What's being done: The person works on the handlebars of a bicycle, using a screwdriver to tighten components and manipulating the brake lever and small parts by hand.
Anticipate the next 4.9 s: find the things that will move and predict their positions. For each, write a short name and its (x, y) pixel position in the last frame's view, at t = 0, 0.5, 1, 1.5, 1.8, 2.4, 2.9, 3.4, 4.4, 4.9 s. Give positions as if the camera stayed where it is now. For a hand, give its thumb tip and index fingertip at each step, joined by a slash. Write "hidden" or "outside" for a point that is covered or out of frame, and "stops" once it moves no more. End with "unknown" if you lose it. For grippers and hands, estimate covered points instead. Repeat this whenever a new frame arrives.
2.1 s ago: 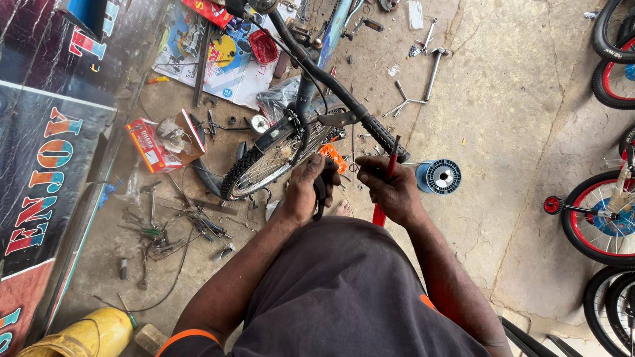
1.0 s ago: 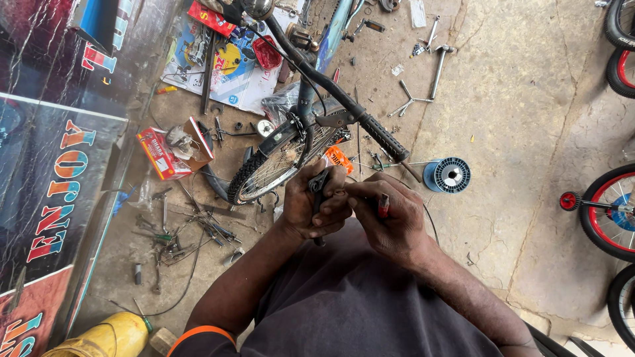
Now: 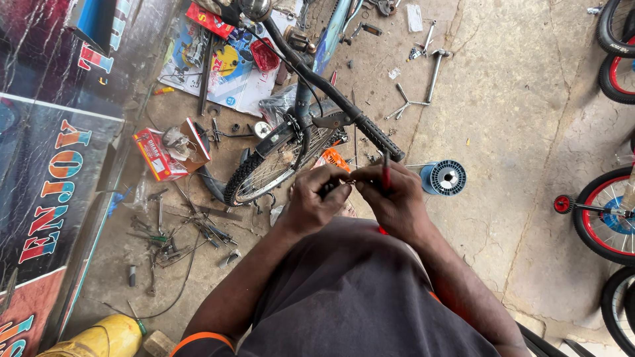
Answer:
red-handled screwdriver: (385, 183) (375, 178) (356, 164) (373, 172) (370, 172) (365, 169) (365, 168) (355, 165) (350, 160) (350, 158)
black brake lever: (328, 186) (326, 195) (332, 189) (327, 182) (327, 181) (334, 170) (334, 167) (335, 164) (270, 73) (271, 77)
left hand: (344, 185)/(346, 184) (326, 160)/(335, 160) (332, 159)/(339, 163) (337, 159)/(343, 170) (336, 156)/(342, 170) (345, 147)/(350, 151) (348, 142)/(350, 148) (348, 141)/(348, 145) (337, 104)/(332, 87) (329, 89)/(331, 75)
right hand: (357, 185)/(355, 175) (348, 171)/(351, 160) (338, 167)/(341, 158) (355, 158)/(347, 152) (353, 157)/(348, 159) (364, 141)/(359, 146) (366, 142)/(361, 144) (360, 141)/(354, 143) (354, 136)/(355, 136) (353, 132)/(354, 129)

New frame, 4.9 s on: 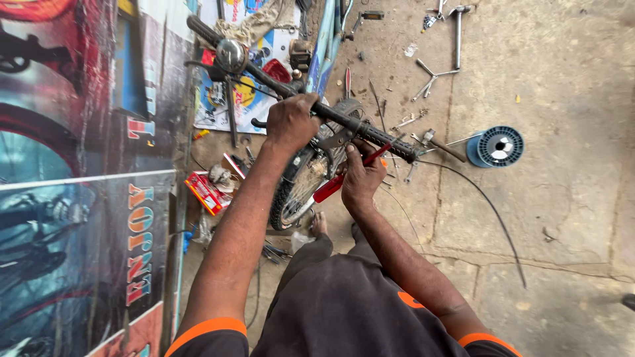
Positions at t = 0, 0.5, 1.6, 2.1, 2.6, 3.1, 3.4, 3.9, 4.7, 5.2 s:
red-handled screwdriver: (355, 171) (368, 152) (371, 139) (369, 138) (360, 147) (361, 147) hidden hidden (350, 174) (357, 136)
black brake lever: (260, 124) (283, 103) hidden hidden hidden hidden hidden hidden hidden hidden
blue bicycle: (308, 114) (311, 107) (306, 114) (309, 115) (315, 115) (315, 114) (316, 112) (317, 111) (322, 107) (321, 112)
left hand: (315, 114)/(313, 100) (336, 100)/(330, 103) (326, 107)/(320, 97) (318, 106)/(317, 92) (315, 104)/(317, 90) stops
right hand: (350, 146)/(351, 141) (373, 129)/(372, 123) (367, 121)/(371, 106) (361, 119)/(364, 114) (353, 126)/(356, 121) (369, 141)/(362, 137) (364, 146)/(367, 124) (363, 143)/(369, 120) (345, 140)/(351, 125) (353, 134)/(350, 127)

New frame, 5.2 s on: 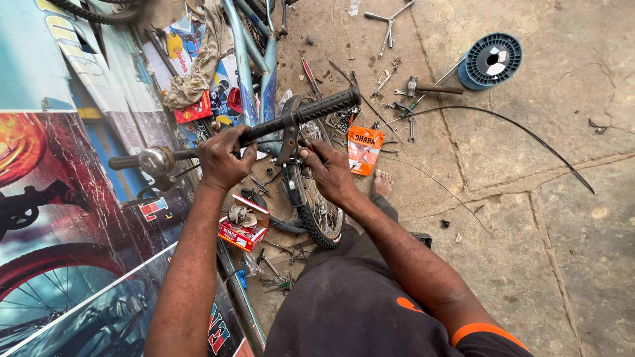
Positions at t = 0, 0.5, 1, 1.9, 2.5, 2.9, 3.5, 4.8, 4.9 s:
red-handled screwdriver: (311, 149) (357, 216) (370, 235) (337, 179) (339, 138) (333, 132) (345, 127) (324, 131) (325, 128)
black brake lever: hidden (280, 191) (275, 187) (270, 152) (267, 129) (270, 127) (254, 96) (284, 136) (284, 130)
blue bicycle: (266, 144) (259, 144) (259, 144) (240, 132) (286, 126) (287, 119) (313, 72) (324, 68) (326, 67)
small metal bolt: hidden (293, 178) (309, 196) hidden hidden hidden hidden hidden hidden
left hand: (253, 140)/(248, 127) (283, 170)/(299, 159) (278, 161)/(289, 162) (304, 148)/(299, 131) (237, 95)/(236, 85) (243, 93)/(242, 85) (237, 66)/(243, 59) (301, 125)/(289, 116) (303, 121)/(288, 107)
right hand: (303, 151)/(302, 142) (296, 184)/(299, 170) (310, 202)/(313, 197) (325, 152)/(329, 151) (333, 102)/(332, 102) (332, 95)/(331, 98) (318, 113)/(321, 109) (306, 113)/(307, 107) (309, 111)/(311, 104)

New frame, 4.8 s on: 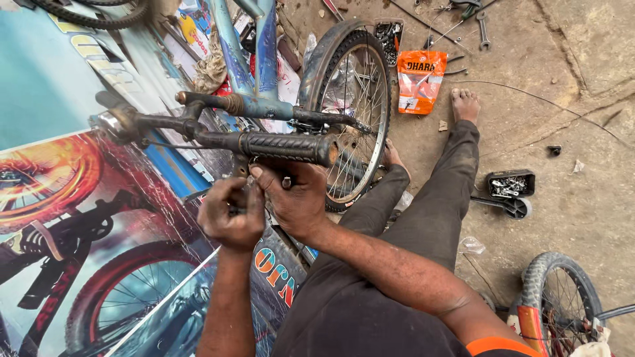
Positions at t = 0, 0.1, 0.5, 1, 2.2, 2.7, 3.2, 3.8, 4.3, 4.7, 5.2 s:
red-handled screwdriver: (287, 181) (286, 178) (281, 172) (282, 161) hidden (322, 239) (322, 231) (328, 233) (333, 235) (337, 236) (343, 225)
black brake lever: (236, 203) (233, 197) (229, 183) (233, 178) (236, 165) (237, 165) (237, 164) (237, 163) (236, 160) (240, 160) (244, 158)
blue bicycle: (260, 107) (259, 105) (260, 107) (260, 109) (243, 115) (236, 121) (234, 122) (237, 117) (238, 113) (235, 115) (230, 117)
left hand: (257, 181)/(237, 176) (258, 176)/(231, 167) (249, 167)/(223, 152) (249, 166)/(228, 152) (245, 155)/(230, 155) (251, 153)/(234, 155) (254, 154)/(236, 158) (251, 154)/(235, 157) (250, 152)/(236, 156) (253, 150)/(237, 153) (259, 155)/(239, 144)
right hand: (257, 168)/(259, 157) (259, 165)/(261, 154) (253, 159)/(254, 148) (251, 160)/(251, 149) (294, 166)/(290, 145) (270, 158)/(266, 139) (265, 156)/(261, 139) (263, 151)/(259, 141) (265, 148)/(258, 142) (268, 145)/(261, 137) (269, 140)/(267, 135)

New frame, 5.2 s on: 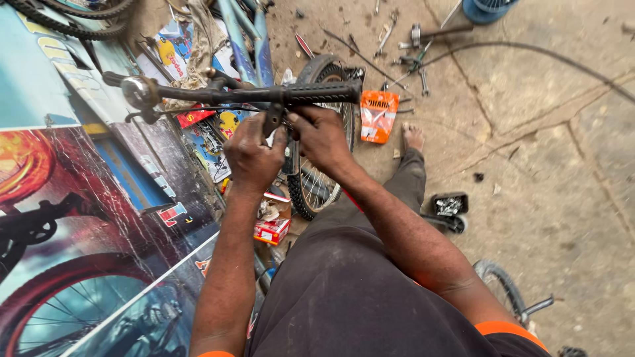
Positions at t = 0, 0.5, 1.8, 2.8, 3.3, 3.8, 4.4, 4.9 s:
red-handled screwdriver: (350, 197) (385, 174) (390, 175) (402, 106) (329, 169) (340, 161) (340, 158) (343, 155)
black brake lever: (268, 129) (275, 136) (286, 131) (287, 130) (288, 133) (289, 133) (286, 136) (288, 180)
blue bicycle: (260, 93) (260, 105) (248, 117) (247, 116) (249, 116) (249, 115) (254, 115) (254, 115)
left hand: (281, 129)/(267, 115) (286, 134)/(270, 120) (290, 128)/(277, 122) (291, 126)/(279, 117) (290, 128)/(277, 118) (291, 126)/(277, 116) (292, 129)/(277, 119) (236, 172)/(260, 157)
right hand: (292, 115)/(288, 114) (305, 135)/(304, 128) (300, 131)/(295, 118) (325, 119)/(330, 122) (306, 114)/(308, 125) (310, 111)/(318, 125) (326, 108)/(324, 113) (299, 186)/(303, 178)

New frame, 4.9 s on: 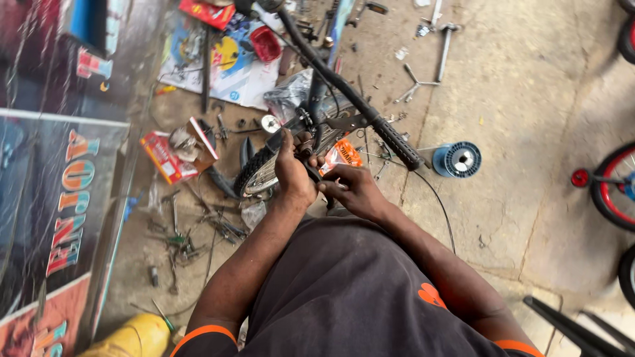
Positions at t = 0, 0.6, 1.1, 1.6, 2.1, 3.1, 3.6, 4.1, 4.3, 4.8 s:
red-handled screwdriver: (359, 192) (363, 192) (354, 176) (353, 177) (353, 174) (357, 166) (351, 182) (341, 185) (346, 185) (352, 176)
black brake lever: (315, 176) (324, 172) (335, 169) (347, 168) (361, 164) (368, 159) (359, 160) (357, 162) (360, 160) (361, 153)
left hand: (282, 130)/(308, 139) (307, 148)/(312, 157) (331, 161)/(327, 149) (334, 160)/(329, 151) (347, 152)/(344, 145) (351, 150)/(348, 145) (340, 150)/(338, 144) (341, 155)/(342, 148) (345, 153)/(344, 150) (349, 151)/(346, 148)
right hand: (321, 188)/(323, 183) (353, 158)/(350, 156) (371, 140)/(369, 130) (374, 139)/(370, 133) (370, 136)/(367, 132) (365, 141)/(358, 136) (366, 151)/(355, 155) (368, 143)/(358, 142) (367, 144)/(353, 141) (361, 136)/(358, 143)

